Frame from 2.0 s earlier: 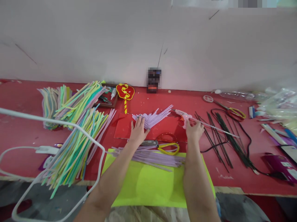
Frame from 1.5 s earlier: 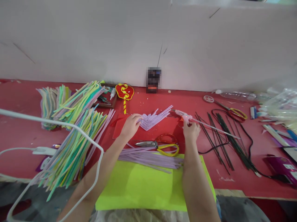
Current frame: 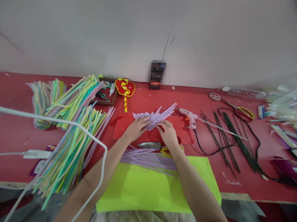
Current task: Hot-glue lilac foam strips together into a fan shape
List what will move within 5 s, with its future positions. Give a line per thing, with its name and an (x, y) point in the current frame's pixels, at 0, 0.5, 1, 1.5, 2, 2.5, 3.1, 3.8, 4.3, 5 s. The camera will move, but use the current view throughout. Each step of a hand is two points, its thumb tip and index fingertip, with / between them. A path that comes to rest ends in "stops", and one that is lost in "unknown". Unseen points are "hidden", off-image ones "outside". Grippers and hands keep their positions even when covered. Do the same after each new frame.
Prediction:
pink hot glue gun: (190, 116) (190, 116) (190, 116) (190, 115) (187, 112) (168, 118) (166, 119) (166, 119) (170, 118) (174, 117)

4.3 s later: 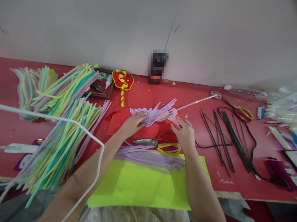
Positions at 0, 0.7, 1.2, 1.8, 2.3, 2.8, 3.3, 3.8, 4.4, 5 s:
pink hot glue gun: (169, 115) (172, 114) (177, 114) (179, 114) (180, 114) (181, 114) (185, 114) (193, 118) stops
right hand: (173, 124)/(175, 116) (175, 123)/(179, 117) (179, 123)/(182, 117) (179, 123)/(184, 117) (181, 122)/(186, 117) (182, 122)/(187, 117) (184, 122)/(190, 118) (190, 123)/(200, 120) (155, 127)/(150, 125) (154, 128)/(148, 126)

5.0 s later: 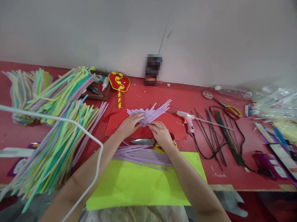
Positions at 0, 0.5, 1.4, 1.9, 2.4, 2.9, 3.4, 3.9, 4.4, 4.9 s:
right hand: (151, 128)/(146, 126) (151, 128)/(147, 125) (151, 133)/(150, 124) (151, 133)/(150, 124) (150, 133)/(150, 123) (155, 128)/(156, 118) stops

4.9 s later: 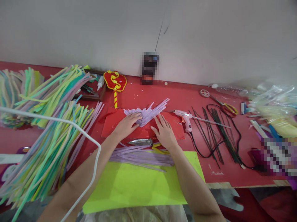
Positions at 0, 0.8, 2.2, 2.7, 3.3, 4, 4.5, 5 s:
left hand: (139, 124)/(143, 119) (139, 124)/(143, 119) (139, 124)/(143, 118) (139, 124)/(143, 120) (139, 124)/(143, 120) (138, 124)/(143, 120) (137, 122)/(143, 118) (131, 116)/(133, 114)
right hand: (152, 127)/(154, 117) (151, 127)/(151, 118) (147, 130)/(145, 122) (151, 128)/(146, 125) (151, 128)/(147, 126) (157, 125)/(153, 122) (186, 117)/(184, 117) (186, 119)/(187, 122)

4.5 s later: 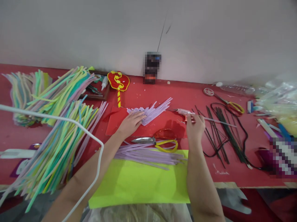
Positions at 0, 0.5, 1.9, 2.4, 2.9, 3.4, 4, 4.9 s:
pink hot glue gun: (187, 113) (188, 115) (165, 109) (165, 109) (173, 109) (158, 111) (153, 112) (148, 115)
left hand: (140, 121)/(146, 117) (134, 115)/(136, 113) (134, 114)/(135, 115) (127, 111)/(129, 112) (124, 110)/(125, 112) (127, 112)/(127, 112) (130, 116)/(134, 111) (129, 117)/(132, 116)
right hand: (189, 116)/(187, 116) (189, 118)/(190, 121) (165, 117)/(170, 112) (165, 116)/(170, 112) (166, 116)/(177, 112) (156, 120)/(165, 113) (154, 120)/(162, 114) (151, 121)/(157, 115)

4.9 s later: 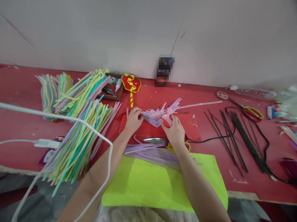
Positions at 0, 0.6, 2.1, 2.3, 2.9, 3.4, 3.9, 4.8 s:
right hand: (163, 122)/(169, 116) (162, 121)/(166, 116) stops

